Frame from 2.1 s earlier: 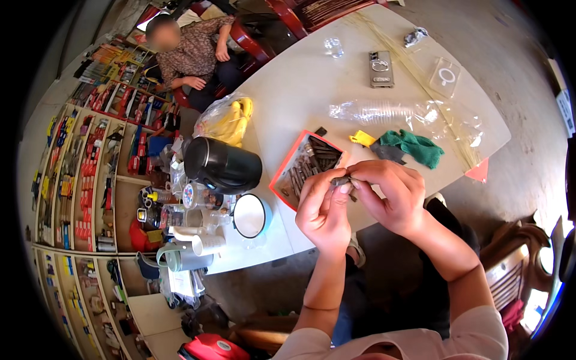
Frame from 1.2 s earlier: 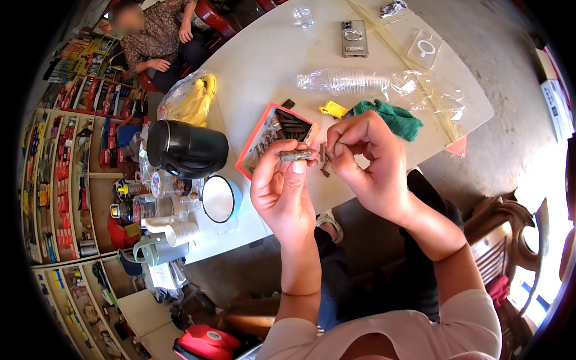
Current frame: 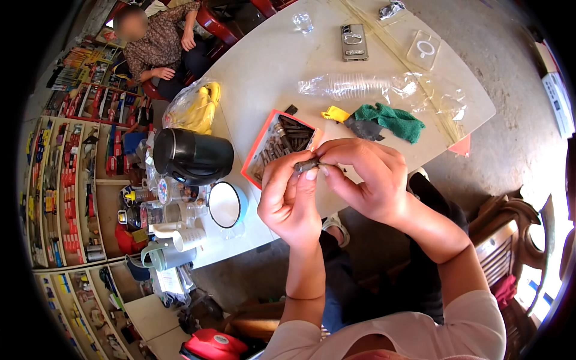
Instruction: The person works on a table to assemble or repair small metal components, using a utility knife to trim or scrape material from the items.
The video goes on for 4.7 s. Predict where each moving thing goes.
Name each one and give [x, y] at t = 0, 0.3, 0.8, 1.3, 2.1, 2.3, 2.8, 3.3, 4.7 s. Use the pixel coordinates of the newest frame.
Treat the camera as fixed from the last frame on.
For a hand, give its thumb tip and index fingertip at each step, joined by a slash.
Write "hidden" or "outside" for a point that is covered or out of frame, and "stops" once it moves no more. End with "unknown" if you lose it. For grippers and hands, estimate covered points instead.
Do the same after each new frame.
short metal drill bit: [306, 166] [305, 161] [300, 162] [306, 164] [310, 163] [309, 163] [309, 159] [312, 157] [302, 131]
small folded piece of gray sandpaper: [326, 164] [335, 162] [334, 164] [329, 167] [331, 163] [325, 162] [328, 160] [329, 159] [322, 122]
left hand: [312, 169]/[301, 156] [312, 165]/[298, 145] [302, 173]/[285, 146] [309, 171]/[290, 149] [313, 166]/[301, 149] [313, 166]/[299, 148] [316, 163]/[306, 148] [316, 163]/[307, 144] [307, 133]/[306, 124]
right hand: [331, 165]/[333, 158] [344, 164]/[350, 156] [335, 170]/[340, 159] [333, 171]/[338, 160] [333, 166]/[339, 155] [331, 167]/[338, 155] [333, 166]/[339, 158] [333, 161]/[337, 155] [322, 124]/[324, 122]

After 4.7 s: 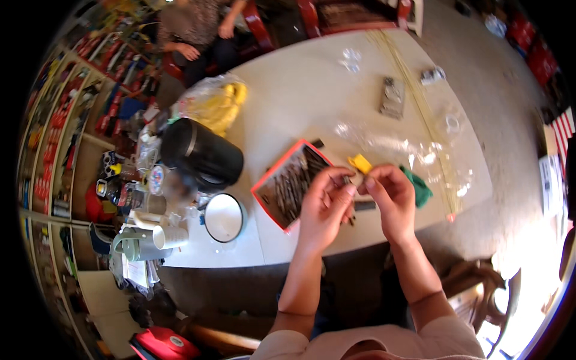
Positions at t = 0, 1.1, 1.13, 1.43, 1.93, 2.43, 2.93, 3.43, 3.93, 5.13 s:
short metal drill bit: [347, 181] [345, 183] [344, 183] [349, 180] [361, 181] [363, 183] [361, 181] [345, 179] [347, 189] [359, 195]
small folded piece of gray sandpaper: [367, 179] [359, 183] [358, 183] [366, 188] [374, 179] [376, 181] [375, 179] [369, 183] [369, 188] [368, 203]
left hand: [352, 186]/[352, 175] [353, 183]/[351, 180] [351, 183]/[351, 180] [357, 181]/[356, 177] [364, 184]/[365, 178] [366, 187]/[366, 182] [366, 184]/[367, 178] [341, 176]/[350, 173] [345, 187]/[346, 174] [353, 196]/[350, 173]
right hand: [367, 181]/[369, 179] [365, 191]/[368, 182] [366, 189]/[368, 182] [371, 188]/[372, 185] [376, 183]/[380, 180] [377, 186]/[380, 181] [376, 183]/[379, 179] [374, 185]/[375, 183] [372, 192]/[377, 189] [370, 204]/[377, 196]

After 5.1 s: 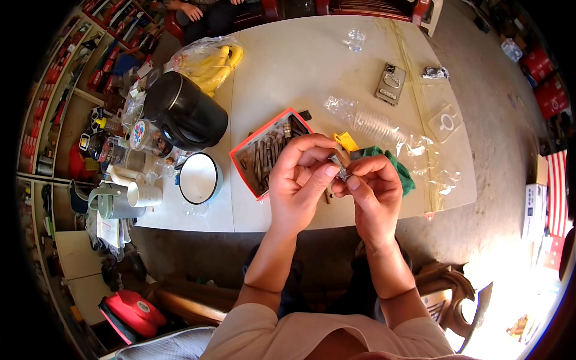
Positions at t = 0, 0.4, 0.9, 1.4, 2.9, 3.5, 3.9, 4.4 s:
left hand: [333, 165]/[334, 142] [336, 168]/[331, 148] [337, 172]/[331, 150] [337, 172]/[330, 152] stops

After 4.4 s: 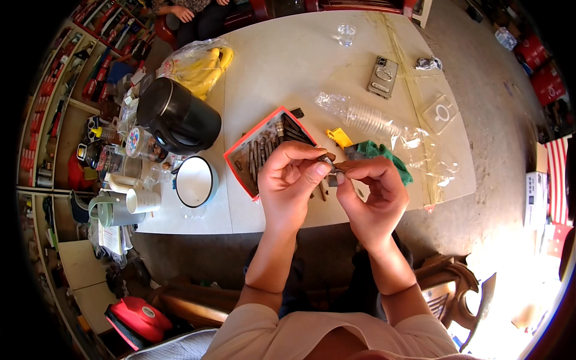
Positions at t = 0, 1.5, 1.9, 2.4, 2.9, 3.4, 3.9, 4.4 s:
small folded piece of gray sandpaper: [339, 172] [338, 171] [349, 156] [345, 160] [336, 170] [344, 160] stops
left hand: [326, 168]/[318, 153] [324, 164]/[314, 151] [321, 154]/[324, 147] [338, 165]/[335, 161] [325, 165]/[327, 164] [335, 165]/[330, 156] [337, 166]/[337, 159] [336, 165]/[335, 160]
right hand: [340, 179]/[353, 173] [341, 177]/[354, 170] [355, 159]/[352, 152] [348, 164]/[350, 158] [339, 172]/[339, 166] [349, 162]/[344, 160] stops

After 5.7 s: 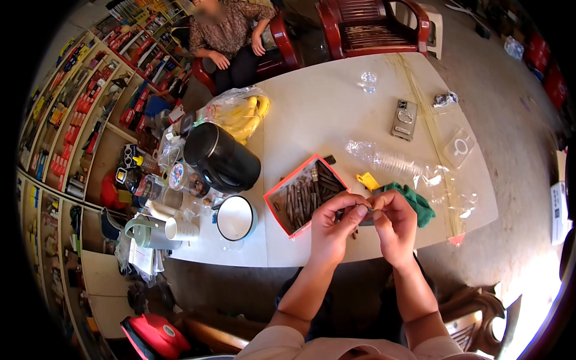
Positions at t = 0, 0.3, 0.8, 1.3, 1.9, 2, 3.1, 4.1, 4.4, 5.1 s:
short metal drill bit: [364, 208] [361, 207] [360, 204] [362, 205] [360, 202] [363, 199] [352, 194] [362, 198] [367, 202] [372, 201]
small folded piece of gray sandpaper: [373, 211] [371, 213] [365, 206] [368, 207] [365, 205] [368, 200] [376, 201] stops
left hand: [365, 208]/[367, 205] [358, 204]/[360, 201] [355, 204]/[357, 199] [356, 203]/[357, 197] [359, 201]/[359, 198] [357, 197]/[361, 190] [346, 194]/[358, 182] [360, 205]/[358, 192] [367, 210]/[363, 195] [367, 208]/[368, 191]
right hand: [375, 211]/[377, 211] [373, 212]/[374, 209] [365, 212]/[370, 205] [368, 213]/[371, 206] [366, 207]/[370, 203] [370, 203]/[373, 200] [380, 202]/[384, 196] stops

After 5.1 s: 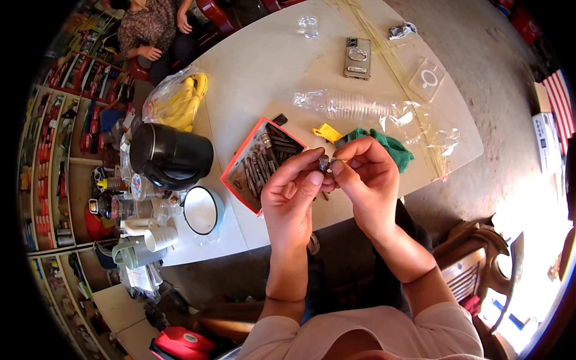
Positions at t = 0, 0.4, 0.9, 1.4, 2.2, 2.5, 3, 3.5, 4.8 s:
left hand: [319, 174]/[316, 152] [323, 173]/[319, 155] [328, 176]/[322, 159] [325, 180]/[318, 163] [322, 183]/[318, 166] [321, 183]/[315, 165] [310, 177]/[320, 157] [315, 176]/[319, 157] [321, 182]/[318, 164]
right hand: [335, 164]/[341, 158] [333, 166]/[340, 156] [337, 166]/[342, 163] [335, 170]/[338, 168] [333, 172]/[336, 168] [332, 173]/[334, 170] [338, 169]/[341, 168] [333, 169]/[337, 168] [332, 174]/[335, 170]

